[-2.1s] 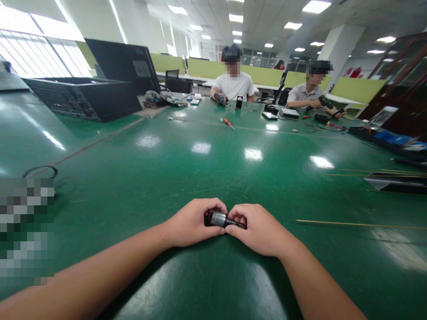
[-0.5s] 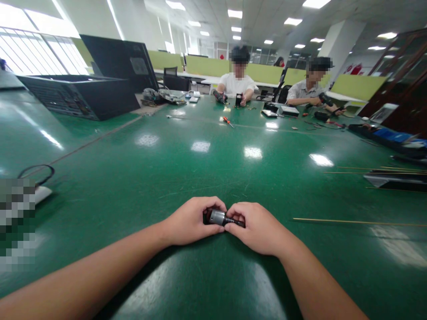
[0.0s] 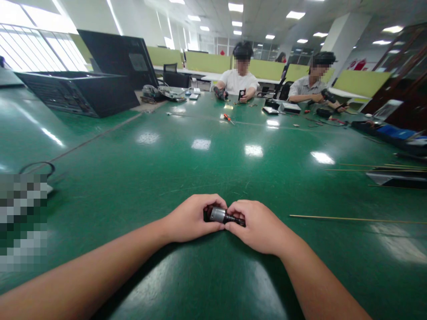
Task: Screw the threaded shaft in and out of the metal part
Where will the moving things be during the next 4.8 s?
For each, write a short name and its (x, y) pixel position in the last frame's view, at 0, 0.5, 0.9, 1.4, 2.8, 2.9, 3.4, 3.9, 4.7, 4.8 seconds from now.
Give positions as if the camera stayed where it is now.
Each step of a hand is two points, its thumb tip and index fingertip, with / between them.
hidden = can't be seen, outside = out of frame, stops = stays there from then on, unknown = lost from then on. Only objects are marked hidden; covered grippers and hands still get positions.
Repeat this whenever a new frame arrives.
small dark coil spring: (232, 219) (232, 218) (232, 219) (233, 220) (233, 217) (234, 217) (234, 215) (235, 213) (241, 210) (242, 211)
left hand: (223, 226)/(227, 214) (223, 227)/(226, 214) (223, 226)/(226, 214) (224, 226)/(228, 213) (223, 223)/(224, 211) (223, 223)/(224, 211) (223, 223)/(222, 210) (222, 220)/(221, 209) (224, 218)/(227, 203) (224, 218)/(227, 205)
right hand: (228, 226)/(228, 222) (228, 226)/(228, 222) (228, 227)/(229, 223) (229, 228)/(229, 223) (229, 223)/(229, 223) (230, 223)/(229, 223) (232, 221)/(230, 221) (231, 217)/(231, 219) (238, 216)/(237, 215) (239, 216)/(238, 216)

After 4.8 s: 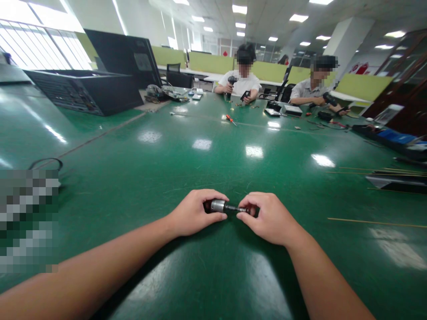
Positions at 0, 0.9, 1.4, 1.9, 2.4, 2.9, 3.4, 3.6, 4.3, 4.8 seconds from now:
silver metal cylinder with black shaft: (220, 206) (139, 231) (27, 265) (27, 265) (27, 265) (27, 265) (51, 245) (156, 217) (222, 206) (224, 207)
small dark coil spring: (244, 210) (251, 196) (235, 227) (185, 226) (129, 224) (64, 222) (80, 216) (175, 195) (238, 206) (239, 207)
right hand: (241, 215)/(240, 214) (245, 199)/(243, 197) (230, 243)/(222, 232) (240, 279)/(226, 262) (236, 262)/(219, 236) (235, 259)/(220, 234) (235, 241)/(224, 218) (243, 211)/(238, 194) (240, 216)/(233, 205) (235, 212)/(231, 210)

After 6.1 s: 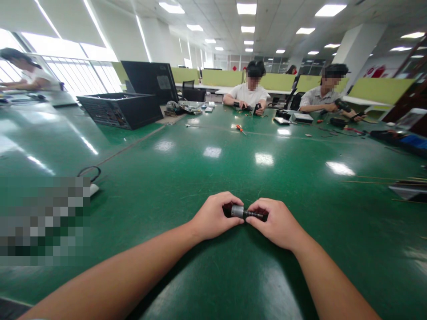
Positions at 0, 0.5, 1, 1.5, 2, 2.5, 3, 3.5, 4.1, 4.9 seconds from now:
silver metal cylinder with black shaft: (238, 212) (238, 211) (238, 211) (237, 209) (237, 209) (237, 209) (237, 208) (237, 208) (212, 183) (102, 231)
small dark coil spring: (253, 213) (253, 213) (253, 212) (253, 211) (254, 211) (256, 211) (257, 210) (259, 210) (273, 198) (256, 207)
left hand: (241, 221)/(243, 209) (241, 220)/(243, 209) (242, 220)/(242, 209) (241, 219)/(242, 208) (242, 219)/(242, 208) (242, 219)/(242, 207) (242, 218)/(241, 206) (242, 218)/(242, 207) (220, 187)/(219, 180) (121, 234)/(117, 213)
right hand: (249, 219)/(248, 217) (250, 218)/(249, 218) (252, 217)/(250, 217) (252, 216)/(250, 216) (254, 216)/(252, 216) (255, 215)/(253, 215) (257, 215)/(255, 214) (258, 213)/(256, 213) (267, 201)/(266, 199) (253, 209)/(249, 210)

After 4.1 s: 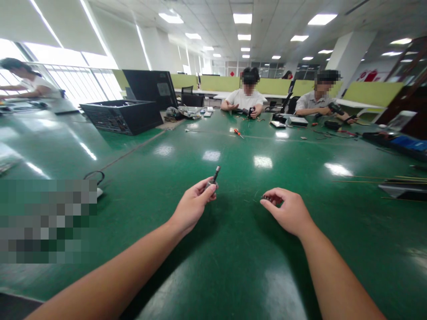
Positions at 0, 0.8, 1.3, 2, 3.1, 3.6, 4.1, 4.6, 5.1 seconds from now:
silver metal cylinder with black shaft: (211, 185) (110, 230) (103, 237) (103, 237) (103, 237) (207, 201) (243, 205) stops
small dark coil spring: (269, 198) (253, 206) (238, 260) (90, 215) (95, 227) (211, 195) (254, 208) stops
left hand: (219, 188)/(219, 182) (127, 234)/(123, 215) (243, 277)/(252, 257) (100, 215)/(94, 209) (116, 233)/(116, 225) (212, 212)/(211, 197) (248, 214)/(249, 203) stops
right hand: (264, 201)/(263, 199) (250, 208)/(247, 210) (239, 273)/(238, 272) (238, 256)/(230, 241) (252, 205)/(249, 205) (263, 204)/(256, 192) (256, 217)/(249, 211) (253, 214)/(249, 211) (250, 212)/(248, 214)

